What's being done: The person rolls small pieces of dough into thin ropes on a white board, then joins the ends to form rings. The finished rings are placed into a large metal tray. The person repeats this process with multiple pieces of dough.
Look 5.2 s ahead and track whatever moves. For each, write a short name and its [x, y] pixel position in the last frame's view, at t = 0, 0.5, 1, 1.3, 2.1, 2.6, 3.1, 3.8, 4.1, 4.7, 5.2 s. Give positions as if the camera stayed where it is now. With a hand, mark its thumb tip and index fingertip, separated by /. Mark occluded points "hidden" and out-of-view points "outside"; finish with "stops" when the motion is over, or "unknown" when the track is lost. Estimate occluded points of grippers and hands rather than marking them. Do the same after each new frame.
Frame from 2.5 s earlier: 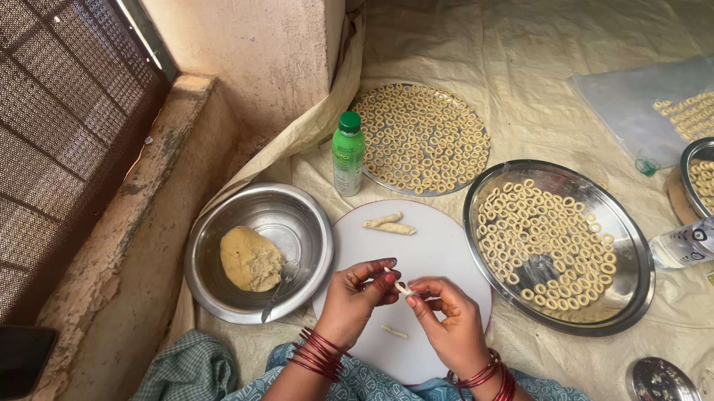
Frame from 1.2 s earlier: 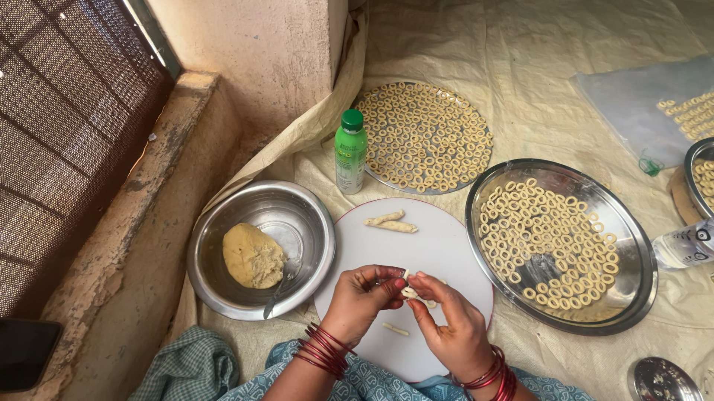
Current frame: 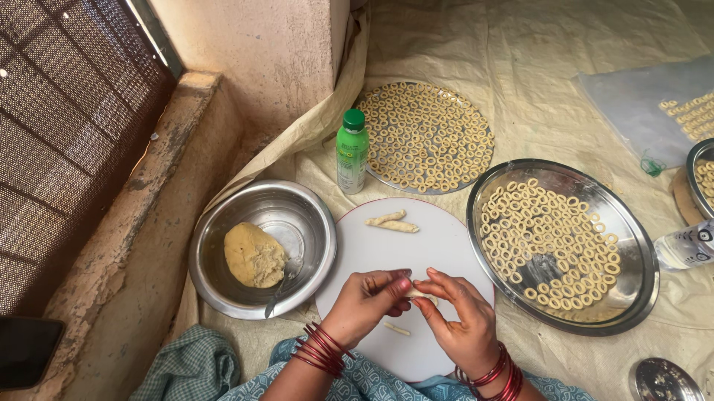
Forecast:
dough piece (rope / ring): [414, 292] [417, 290] [420, 292] [417, 292] [414, 291] [418, 290] [378, 315] hidden hidden [417, 320] [407, 323]
left hand: [405, 283]/[411, 279] [409, 288]/[413, 290] [412, 291]/[413, 294] [406, 279]/[411, 297] [406, 282]/[410, 295] [409, 282]/[412, 288] [334, 266]/[400, 257] [379, 288]/[443, 286] [370, 282]/[422, 271] [371, 288]/[430, 278] [372, 285]/[433, 284]
right hand: [419, 300]/[430, 266] [419, 300]/[431, 265] [419, 299]/[429, 266] [416, 300]/[429, 267] [417, 302]/[432, 271] [420, 300]/[435, 272] [386, 331]/[389, 317] [408, 296]/[410, 244] [377, 316]/[399, 255] [413, 288]/[422, 245] [407, 295]/[411, 250]

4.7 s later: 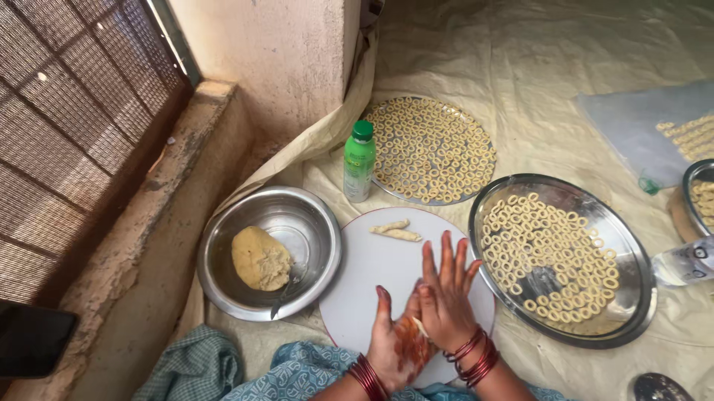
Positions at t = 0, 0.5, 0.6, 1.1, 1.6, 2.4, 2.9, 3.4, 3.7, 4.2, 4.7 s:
dough piece (rope / ring): [419, 326] [409, 329] hidden hidden hidden [424, 336] [413, 331] [402, 327] [394, 314] [380, 295] [382, 296]
left hand: [377, 292]/[433, 284] [378, 289]/[437, 290] [390, 287]/[442, 290] [371, 283]/[408, 280] [381, 287]/[419, 283] [385, 293]/[441, 288] [371, 290]/[419, 288] [359, 285]/[418, 279] [337, 269]/[374, 256] [312, 229]/[312, 213] [321, 263]/[289, 227]
right hand: [418, 292]/[427, 251] [412, 299]/[416, 255] [409, 305]/[411, 259] [376, 341]/[366, 289] [354, 380]/[354, 318] [419, 291]/[428, 248] [406, 292]/[406, 255] [425, 273]/[425, 254] [385, 304]/[387, 297] [402, 294]/[398, 284] [354, 323]/[380, 292]

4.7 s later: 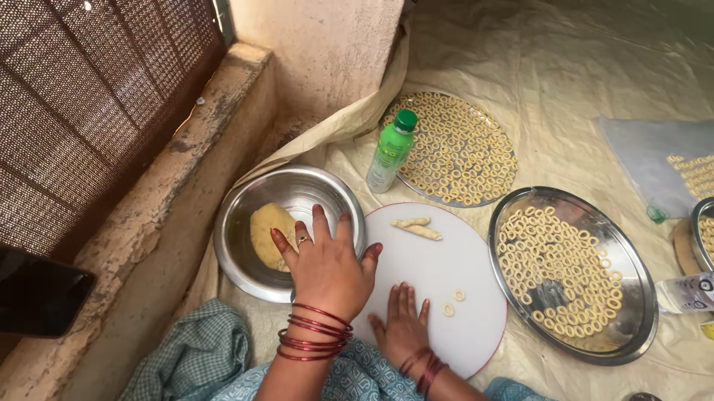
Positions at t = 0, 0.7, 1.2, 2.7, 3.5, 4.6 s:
left hand: [374, 253]/[342, 211] [377, 252]/[345, 208] [381, 253]/[349, 210] [383, 258]/[353, 213] stops
right hand: [372, 316]/[400, 288] [398, 322]/[421, 297] [391, 279]/[422, 261] [363, 335]/[386, 301] [365, 316]/[377, 283] [366, 333]/[375, 299]

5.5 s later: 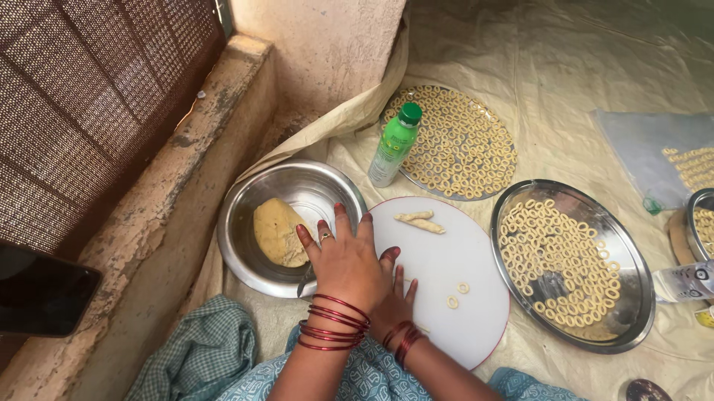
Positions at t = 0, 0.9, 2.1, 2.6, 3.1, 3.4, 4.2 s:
dough piece (rope / ring): hidden [397, 291] hidden [394, 294] [403, 291] [443, 300] [452, 282]
left hand: [394, 254]/[362, 210] [393, 252]/[364, 210] [393, 255]/[363, 211] [393, 252]/[361, 214] [394, 267]/[379, 257] [442, 285]/[440, 286] [440, 264]/[442, 269]
right hand: [354, 311]/[369, 269] [372, 323]/[386, 292] [365, 295]/[383, 261] [403, 298]/[401, 284] [405, 282]/[401, 279] [452, 297]/[440, 297] [459, 314]/[462, 286]

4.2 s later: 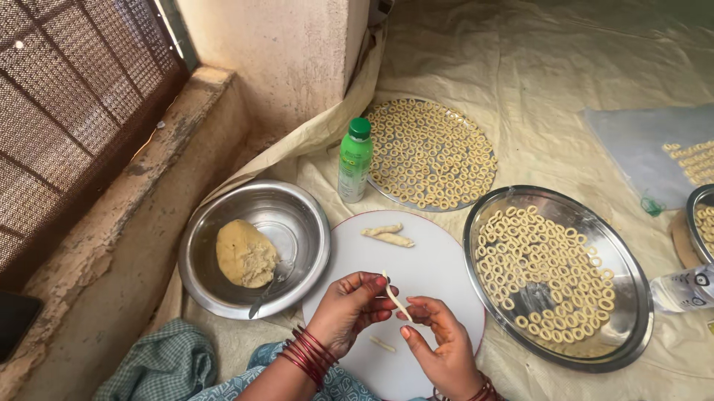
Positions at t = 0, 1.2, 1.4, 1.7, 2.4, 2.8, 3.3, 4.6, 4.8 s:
dough piece (rope / ring): [396, 299] [403, 300] [405, 293] [402, 301] [402, 300] [404, 302] [405, 302] [427, 320] [426, 327]
left hand: [379, 280]/[385, 285] [387, 284]/[392, 290] [387, 279]/[392, 284] [385, 286]/[391, 291] [385, 285]/[391, 291] [387, 288]/[393, 293] [387, 286]/[394, 292] [416, 332]/[426, 307] [415, 337]/[429, 313]
right hand: [406, 332]/[408, 302] [414, 320]/[416, 307] [413, 328]/[422, 298] [420, 322]/[421, 308] [417, 326]/[423, 303] [418, 326]/[421, 314] [420, 324]/[423, 310] [439, 328]/[435, 314] [436, 329]/[434, 314]

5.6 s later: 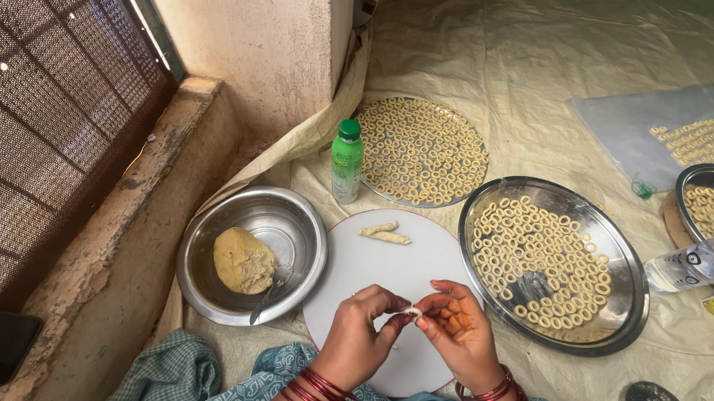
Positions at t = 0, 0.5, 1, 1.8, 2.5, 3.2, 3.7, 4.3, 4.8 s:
dough piece (rope / ring): [413, 313] [414, 310] [414, 308] [462, 277] hidden hidden hidden hidden hidden
short thin dough strip: [394, 348] [394, 348] [394, 348] [394, 348] [394, 348] [381, 324] hidden hidden [400, 334]
left hand: [404, 319]/[406, 306] [406, 316]/[412, 312] [405, 314]/[410, 314] [394, 298]/[400, 287] [368, 326]/[348, 309] [345, 270]/[407, 275] [354, 293]/[412, 288] [363, 297]/[421, 294] [345, 284]/[420, 289]
right hand: [423, 321]/[431, 283] [428, 315]/[440, 279] [429, 312]/[433, 278] [465, 279]/[477, 252] [404, 321]/[404, 312] [396, 311]/[393, 304] [382, 304]/[405, 260] [370, 327]/[384, 278] [436, 285]/[440, 241]

